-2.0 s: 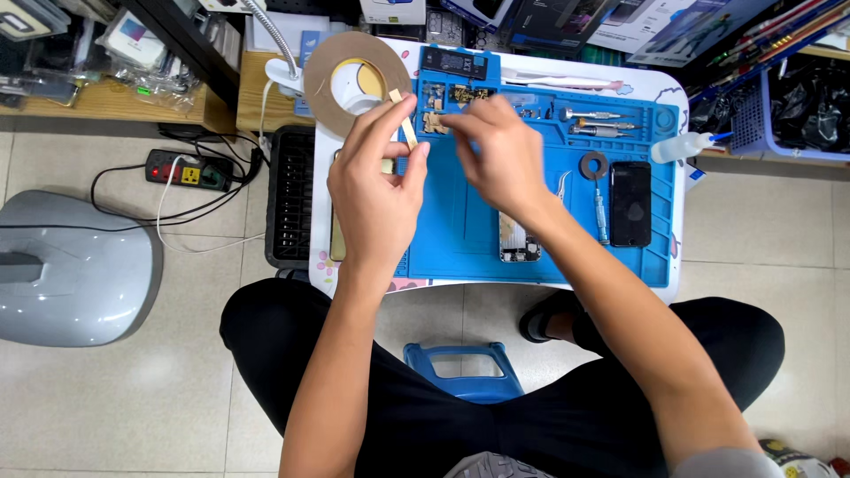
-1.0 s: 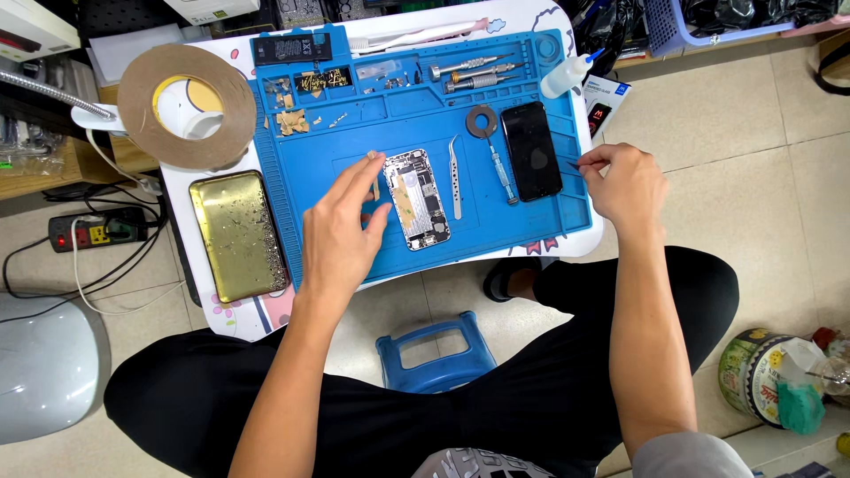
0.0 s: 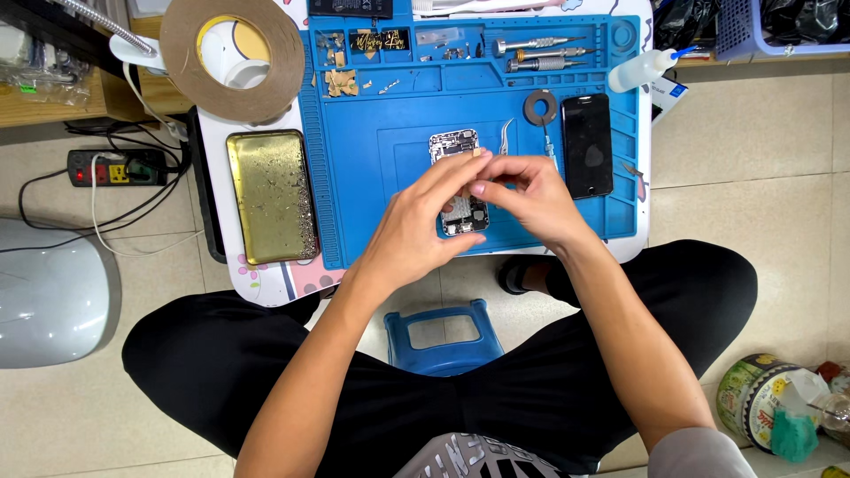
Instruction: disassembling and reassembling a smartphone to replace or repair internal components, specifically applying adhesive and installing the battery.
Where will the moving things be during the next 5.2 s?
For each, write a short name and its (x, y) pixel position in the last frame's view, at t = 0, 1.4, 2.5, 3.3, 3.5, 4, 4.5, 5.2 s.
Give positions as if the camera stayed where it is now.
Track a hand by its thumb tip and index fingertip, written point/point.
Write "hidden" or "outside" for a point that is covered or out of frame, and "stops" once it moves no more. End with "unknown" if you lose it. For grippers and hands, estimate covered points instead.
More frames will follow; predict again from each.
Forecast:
short tan adhesive tape strip: (475, 162) (485, 159) (450, 199) (450, 194) (452, 190) (438, 189) stops
left hand: (482, 240)/(489, 151) (433, 232)/(447, 221) (442, 217)/(446, 202) (431, 204)/(431, 185) (420, 205)/(420, 182) (424, 226)/(422, 187) stops
right hand: (470, 188)/(469, 182) (483, 180)/(471, 173) (461, 185)/(456, 190) (450, 196)/(445, 190) (449, 180)/(446, 180) (443, 176)/(437, 177) stops

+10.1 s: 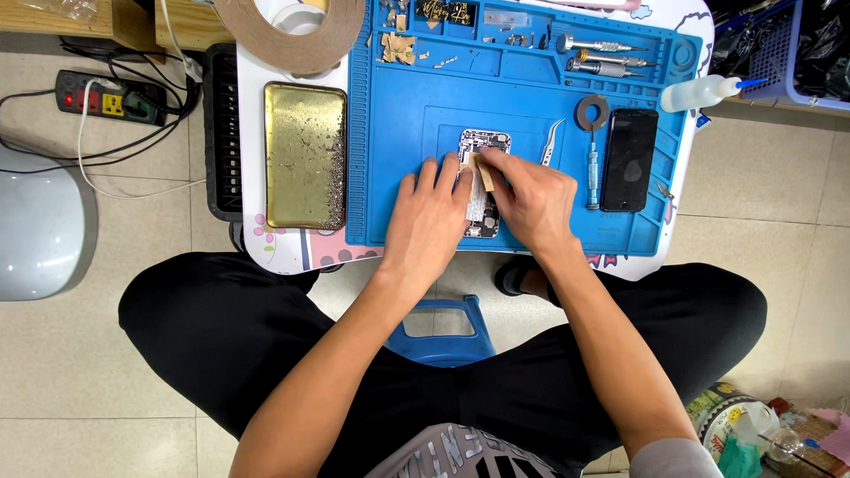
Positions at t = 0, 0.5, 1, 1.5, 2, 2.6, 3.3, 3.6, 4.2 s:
right hand: (495, 163)/(481, 157) (490, 173)/(480, 167) (486, 184)/(476, 175) (489, 185)/(476, 176) (488, 188)/(473, 175) (488, 189)/(474, 174) (490, 191)/(474, 175) (487, 190)/(474, 178) (485, 191)/(478, 187)

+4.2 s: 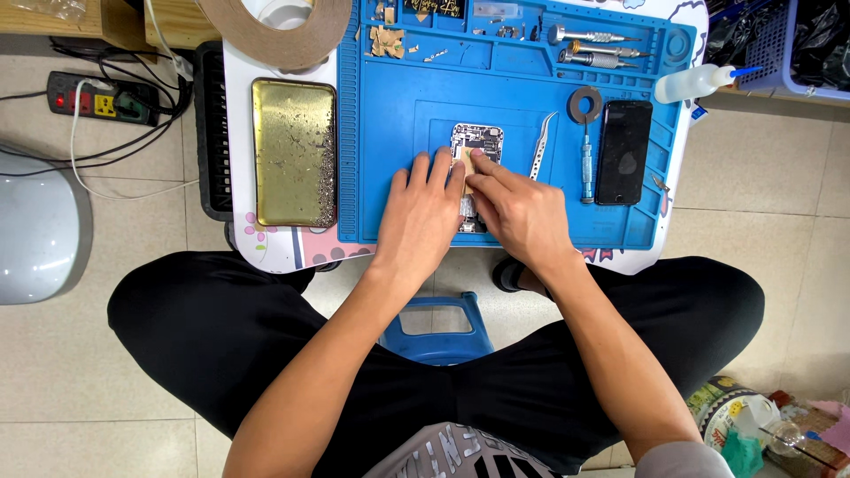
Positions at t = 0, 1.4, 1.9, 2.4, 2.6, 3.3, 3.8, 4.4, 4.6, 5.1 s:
brown adhesive tape roll: (276, 5) (276, 5) (276, 5) (276, 5) (276, 5) (276, 5) (276, 5) (276, 5) (276, 5) outside
left hand: (456, 215)/(459, 165) (456, 214)/(456, 165) (457, 214)/(459, 164) (455, 215)/(459, 166) (456, 215)/(459, 166) (459, 214)/(464, 165) (461, 217)/(470, 173) (362, 98)/(330, 55) (251, 21)/outside (250, 19)/outside
right hand: (477, 185)/(469, 180) (475, 193)/(471, 193) (476, 198)/(471, 195) (474, 217)/(469, 212) (482, 201)/(472, 199) (492, 216)/(483, 215) (512, 199)/(500, 197) (498, 197)/(493, 181) (501, 200)/(498, 183) (505, 203)/(505, 191)

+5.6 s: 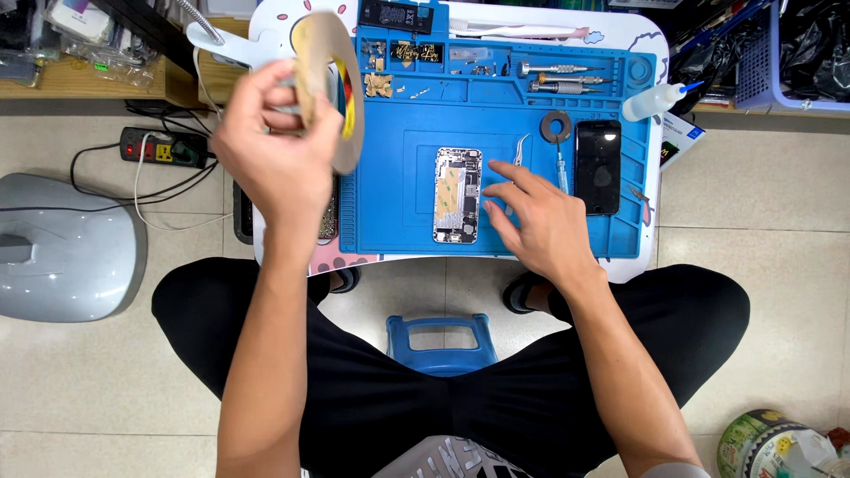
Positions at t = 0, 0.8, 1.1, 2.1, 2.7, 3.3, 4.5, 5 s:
brown adhesive tape roll: (328, 93) (422, 186) (409, 192) (421, 196) (424, 191) (426, 190) (418, 198) (420, 199)
small metal blade: (640, 195) (640, 195) (640, 195) (640, 195) (640, 194) (639, 194) (437, 175) hidden
left hand: (313, 94)/(287, 62) (426, 176)/(419, 129) (419, 167)/(414, 133) (450, 179)/(464, 155) (450, 174)/(450, 114) (463, 171)/(450, 126) (472, 206)/(455, 124) (474, 204)/(463, 142)
right hand: (487, 203)/(488, 194) (422, 261)/(419, 216) (415, 252)/(405, 219) (426, 241)/(418, 208) (617, 154)/(605, 148) (646, 199)/(650, 189) (458, 164)/(452, 172) (451, 163)/(452, 170)

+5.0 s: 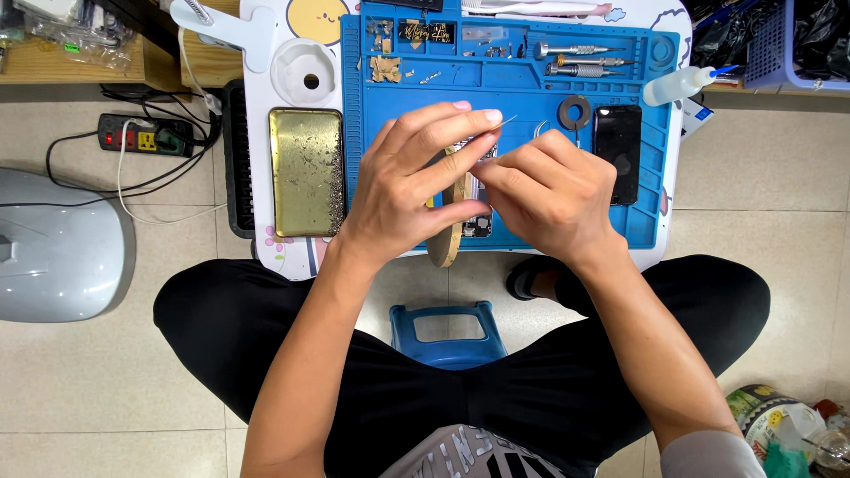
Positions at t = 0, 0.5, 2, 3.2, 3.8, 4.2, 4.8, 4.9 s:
left hand: (499, 202)/(493, 137) (496, 194)/(497, 149) (476, 170)/(499, 146) (469, 168)/(497, 143) (472, 177)/(492, 132) (475, 173)/(491, 135) (468, 163)/(490, 141) (468, 163)/(490, 139)
right hand: (480, 161)/(479, 168) (487, 159)/(488, 173) (488, 152)/(493, 182) (488, 143)/(496, 171) (488, 141)/(484, 158) (487, 145)/(481, 155) (485, 139)/(501, 168) (485, 137)/(500, 166)

